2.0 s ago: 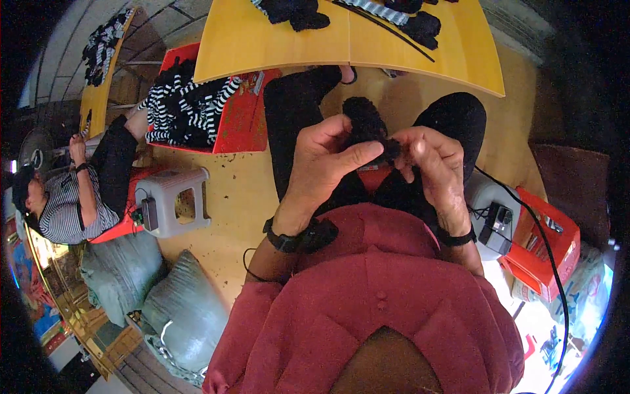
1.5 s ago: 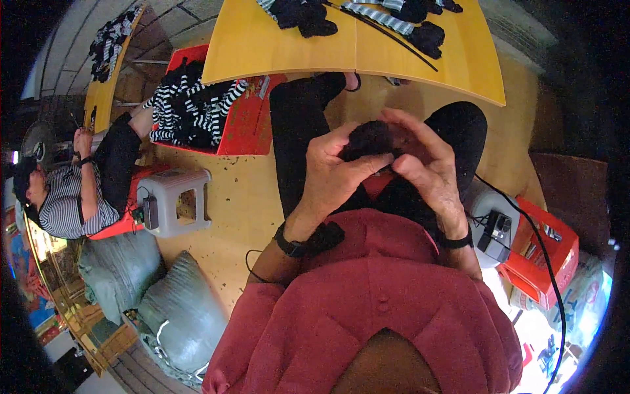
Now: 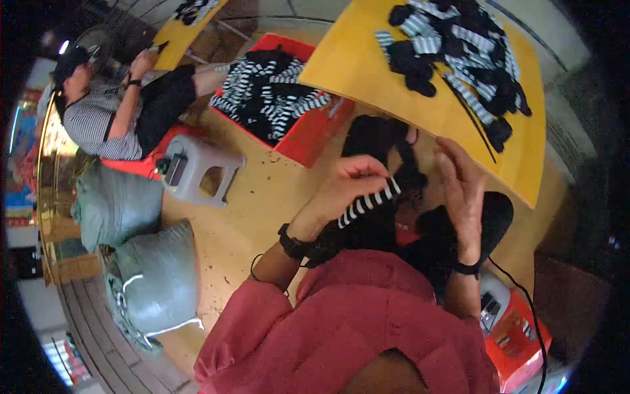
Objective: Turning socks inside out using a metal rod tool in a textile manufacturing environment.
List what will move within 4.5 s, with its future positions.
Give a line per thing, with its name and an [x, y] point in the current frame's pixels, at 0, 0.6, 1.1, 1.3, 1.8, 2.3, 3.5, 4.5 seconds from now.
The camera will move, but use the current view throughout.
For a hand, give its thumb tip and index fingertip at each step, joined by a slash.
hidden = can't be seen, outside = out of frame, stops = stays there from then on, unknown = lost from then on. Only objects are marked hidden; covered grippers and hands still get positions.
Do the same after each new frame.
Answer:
black-and-white striped sock with black end: [485, 116] [485, 116] [517, 121] [516, 140] [436, 188] [448, 206] [430, 218] [441, 199]
left hand: [383, 183]/[385, 178] [256, 107]/[248, 102] [341, 138]/[341, 132] [427, 184]/[434, 182] [455, 202]/[458, 211] [436, 205]/[432, 191] [429, 225]/[428, 220] [416, 219]/[416, 206]
right hand: [442, 156]/[441, 144] [507, 136]/[514, 130] [523, 130]/[522, 130] [518, 156]/[522, 151] [463, 227]/[470, 213] [460, 216]/[460, 208] [435, 226]/[435, 218] [424, 233]/[425, 229]

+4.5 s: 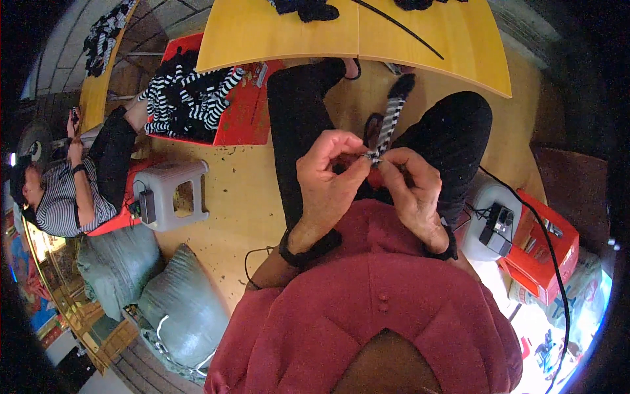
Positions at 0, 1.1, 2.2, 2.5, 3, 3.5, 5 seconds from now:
black-and-white striped sock with black end: [389, 123] [375, 133] [381, 161] [382, 156] [387, 159] [383, 165] [393, 173]
left hand: [366, 157]/[358, 143] [375, 166]/[365, 145] [373, 165]/[369, 143] [373, 157]/[372, 145] [368, 166]/[364, 149] [372, 160]/[372, 149] [377, 173]/[378, 155]
right hand: [384, 169]/[384, 164] [389, 158]/[385, 149] [399, 155]/[395, 158] [389, 163]/[387, 163] [398, 154]/[395, 150] [395, 169]/[398, 166] [398, 138]/[397, 138]

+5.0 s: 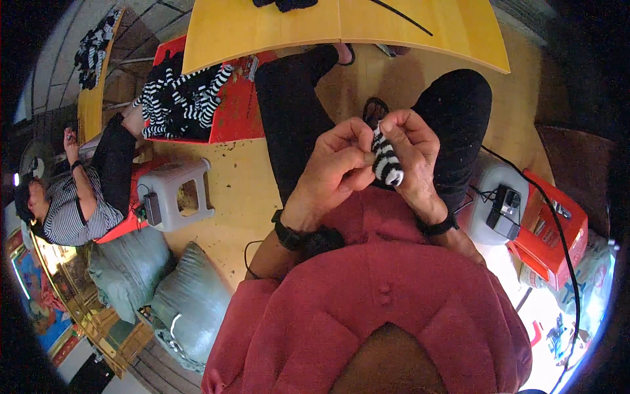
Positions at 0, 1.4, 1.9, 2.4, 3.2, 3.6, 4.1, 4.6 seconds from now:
black-and-white striped sock with black end: [385, 158] [383, 162] [380, 170] [376, 173] [373, 159] [382, 154] [382, 163] [366, 127]
left hand: [367, 159]/[367, 139] [372, 162]/[364, 128] [365, 174]/[353, 129] [365, 166]/[335, 134] [360, 143]/[333, 106] [367, 154]/[357, 116] [359, 160]/[360, 123] [367, 131]/[357, 100]
right hand: [388, 120]/[387, 121] [404, 127]/[398, 127] [393, 160]/[395, 153] [393, 163]/[396, 158] [395, 130]/[391, 127] [390, 124]/[385, 120] [383, 129]/[379, 125] [396, 105]/[390, 107]

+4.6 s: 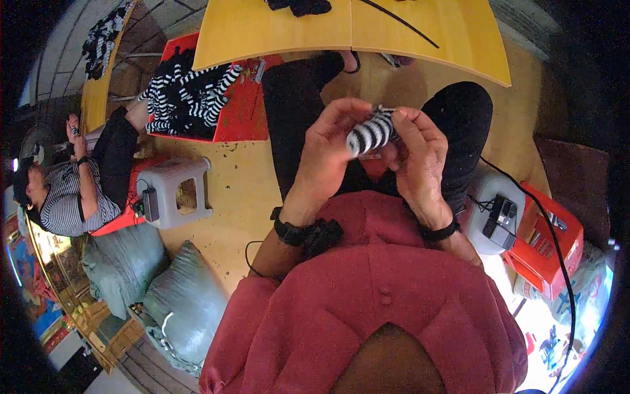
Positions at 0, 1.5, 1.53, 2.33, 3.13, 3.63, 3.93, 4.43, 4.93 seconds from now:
black-and-white striped sock with black end: [371, 133] [279, 94] [279, 94] [255, 94] [327, 95] [344, 102] [334, 99] [353, 113] [339, 127]
long thin metal rod: [401, 20] [369, 130] [367, 130] [357, 148] hidden hidden hidden hidden hidden
left hand: [373, 136]/[364, 106] [236, 64]/[255, 70] [234, 63]/[254, 70] [243, 60]/[274, 86] [345, 84]/[363, 107] [352, 96]/[368, 114] [341, 93]/[368, 108] [397, 131]/[417, 137] [274, 86]/[315, 65]
right hand: [401, 113]/[395, 115] [437, 166]/[434, 157] [436, 168]/[432, 159] [401, 186]/[397, 171] [390, 182]/[383, 179] [395, 185]/[387, 186] [394, 179]/[385, 183] [402, 180]/[398, 170] [402, 182]/[396, 174]

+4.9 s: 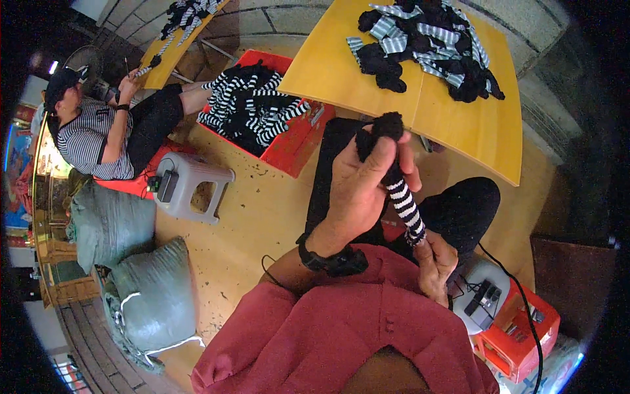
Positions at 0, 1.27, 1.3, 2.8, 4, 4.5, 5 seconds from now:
black-and-white striped sock with black end: [396, 185] [365, 175] [363, 175] [330, 162] [402, 188] [402, 200] [398, 190]
left hand: [386, 143]/[407, 140] [318, 127]/[314, 111] [317, 128]/[311, 111] [282, 113]/[303, 110] [372, 122]/[402, 121] [390, 156]/[417, 162] [375, 138]/[404, 144]
right hand: [419, 241]/[416, 234] [404, 229]/[401, 223] [403, 228]/[400, 222] [376, 211]/[368, 209] [414, 251]/[410, 244] [417, 250]/[413, 262] [411, 245]/[405, 244]

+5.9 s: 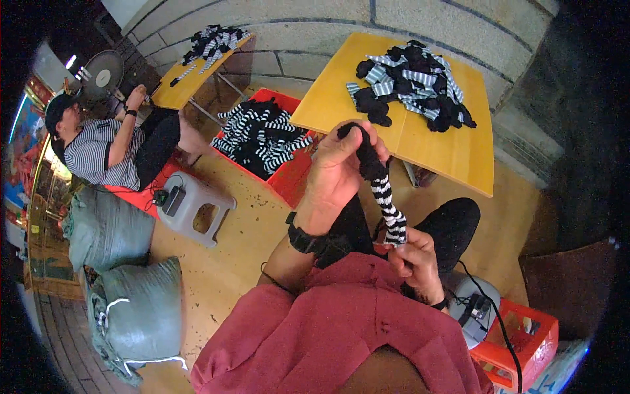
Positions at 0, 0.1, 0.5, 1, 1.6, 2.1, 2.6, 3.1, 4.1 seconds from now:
black-and-white striped sock with black end: [380, 183] [376, 180] [375, 195] [375, 179] [365, 167] [374, 171] [396, 167] [411, 162] [401, 153]
left hand: [353, 134]/[367, 127] [347, 123]/[358, 121] [361, 137]/[368, 165] [352, 144]/[373, 150] [339, 140]/[332, 129] [369, 158]/[356, 142] [390, 169]/[408, 173] [412, 193]/[423, 194] [414, 200]/[415, 187]
right hand: [399, 243]/[389, 245] [393, 246]/[385, 246] [397, 243]/[387, 238] [396, 237]/[380, 236] [389, 235]/[380, 232] [384, 232]/[376, 230] [398, 233]/[387, 231] [409, 223]/[396, 223] [422, 208]/[411, 204]

